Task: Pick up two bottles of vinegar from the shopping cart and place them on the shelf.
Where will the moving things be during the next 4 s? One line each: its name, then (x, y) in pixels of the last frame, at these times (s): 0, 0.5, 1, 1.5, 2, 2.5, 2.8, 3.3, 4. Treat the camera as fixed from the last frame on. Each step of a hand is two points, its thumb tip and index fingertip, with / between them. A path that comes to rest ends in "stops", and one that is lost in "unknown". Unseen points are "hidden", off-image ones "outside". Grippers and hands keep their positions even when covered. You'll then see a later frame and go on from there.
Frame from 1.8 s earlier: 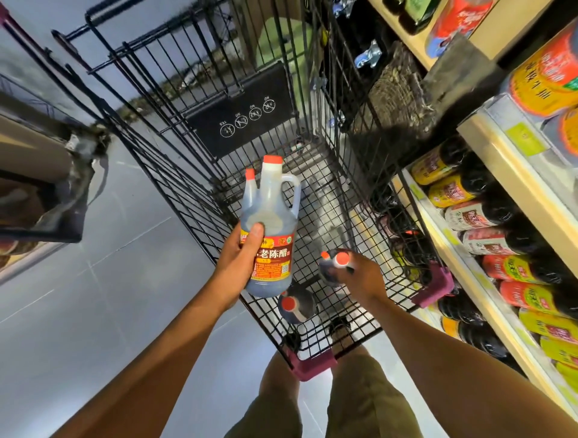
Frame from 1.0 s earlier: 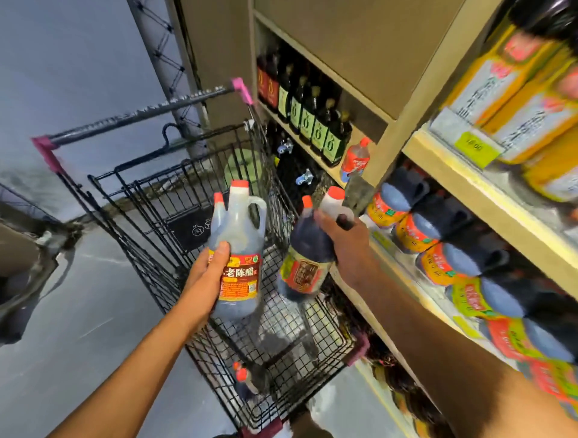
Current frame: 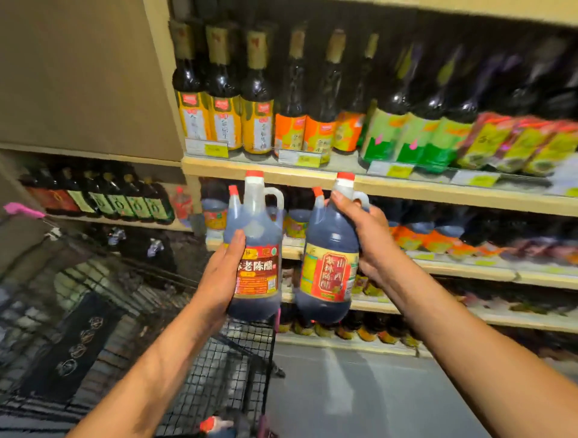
vinegar jug with dark brown label: (254, 259) (533, 350) outside outside outside outside outside outside outside
vinegar jug with red and gold label: (330, 257) outside outside outside hidden outside outside outside outside
left hand: (244, 236)/(263, 238) (553, 324)/(527, 312) outside outside outside outside outside outside outside
right hand: (333, 198)/(330, 206) outside outside outside unknown

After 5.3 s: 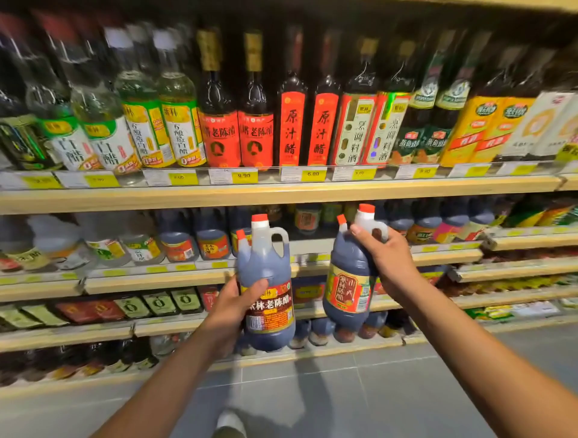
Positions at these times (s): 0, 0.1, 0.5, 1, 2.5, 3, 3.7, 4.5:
vinegar jug with dark brown label: (266, 294) (257, 293) (231, 289) (222, 286) (276, 259) (287, 235) (280, 229) (280, 226)
vinegar jug with red and gold label: (350, 275) (340, 266) (304, 239) (309, 228) (319, 228) stops
left hand: (268, 284)/(269, 271) (262, 281)/(258, 270) (236, 282)/(235, 268) (226, 283)/(225, 268) (287, 273)/(272, 240) (287, 253)/(269, 221) (256, 254)/(265, 236) (264, 250)/(263, 233)
right hand: (354, 228)/(352, 231) (337, 226)/(337, 228) (293, 229)/(293, 218) (309, 227)/(311, 216) (278, 283)/(276, 243) (280, 250)/(293, 217) (272, 237)/(289, 237) (273, 242)/(288, 233)

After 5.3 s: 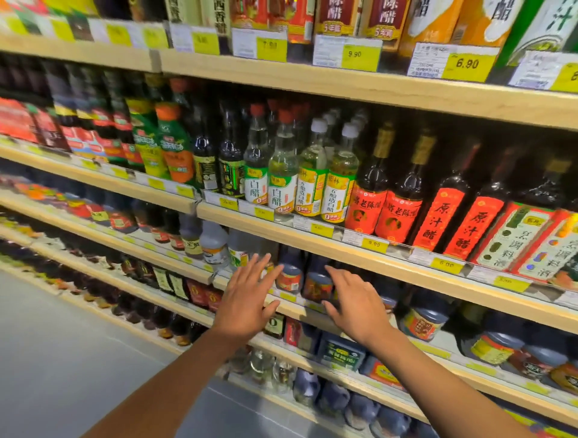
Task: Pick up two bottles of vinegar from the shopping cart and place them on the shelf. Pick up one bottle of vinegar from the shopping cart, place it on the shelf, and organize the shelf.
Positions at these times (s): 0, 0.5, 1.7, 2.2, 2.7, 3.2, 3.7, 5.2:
left hand: (279, 296)/(280, 260) (27, 297)/(13, 257) outside outside outside outside outside outside
right hand: (322, 301)/(328, 263) (89, 265)/(88, 220) outside outside outside outside outside outside

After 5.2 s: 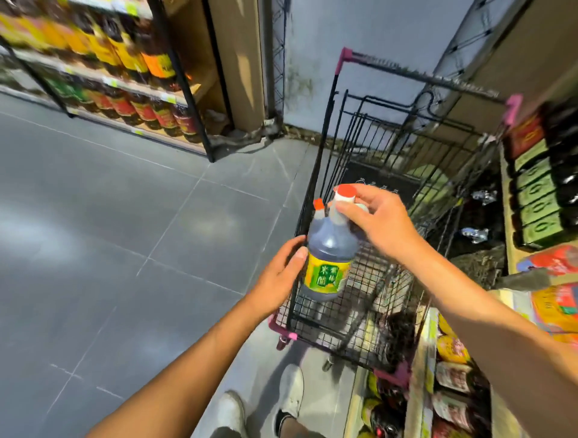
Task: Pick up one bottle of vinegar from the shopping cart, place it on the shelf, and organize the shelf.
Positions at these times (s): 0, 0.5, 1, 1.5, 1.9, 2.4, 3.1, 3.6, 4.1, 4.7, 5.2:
vinegar jug with green and yellow label: (330, 253) (213, 271) outside hidden hidden hidden hidden hidden hidden hidden hidden
left hand: (306, 250)/(310, 240) (206, 295)/(193, 258) outside unknown
right hand: (336, 206)/(334, 193) (167, 207)/(152, 193) outside unknown

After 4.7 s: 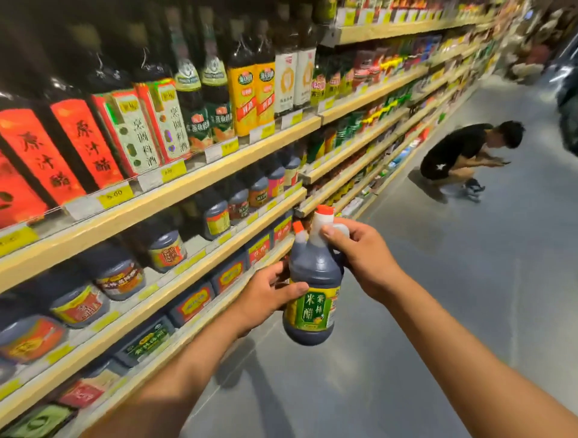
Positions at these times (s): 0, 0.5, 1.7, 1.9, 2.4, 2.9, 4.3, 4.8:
vinegar jug with green and yellow label: (313, 285) (240, 226) (203, 222) (199, 221) (192, 222) (194, 223) (192, 226) (188, 229)
left hand: (312, 287)/(308, 270) (242, 238)/(233, 223) (214, 234)/(188, 215) (206, 234)/(185, 221) (193, 236)/(178, 230) (192, 234)/(174, 233) (182, 263)/(170, 244) (186, 266)/(178, 242)
right hand: (324, 228)/(315, 229) (237, 189)/(228, 186) (215, 232)/(204, 209) (208, 232)/(202, 213) (197, 232)/(205, 219) (201, 231)/(209, 218) (210, 236)/(204, 213) (213, 230)/(210, 208)

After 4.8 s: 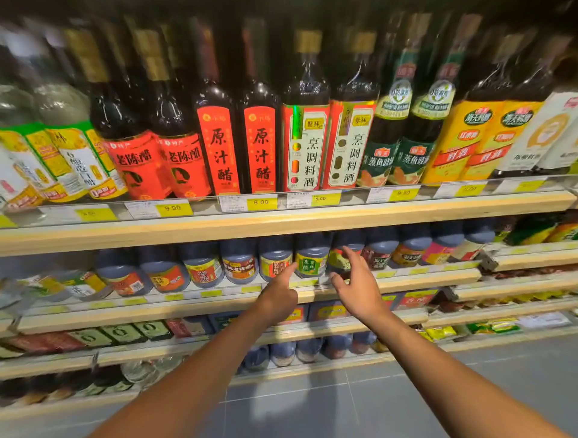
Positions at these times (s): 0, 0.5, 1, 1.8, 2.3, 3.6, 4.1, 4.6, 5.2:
vinegar jug with yellow-topped red label: (202, 265) (202, 265) (202, 265) (202, 265) (202, 265) (202, 265) (197, 267) (191, 270) (173, 282)
left hand: (288, 292)/(294, 262) (271, 301)/(277, 277) (260, 313)/(261, 284) (263, 318)/(262, 283) (259, 322)/(264, 282) (218, 329)/(215, 292) (216, 329)/(214, 293) (211, 330)/(207, 292) (157, 341)/(148, 300)
right hand: (332, 272)/(343, 246) (323, 243)/(333, 246) (304, 219)/(311, 234) (277, 232)/(290, 248) (262, 222)/(276, 238) unknown

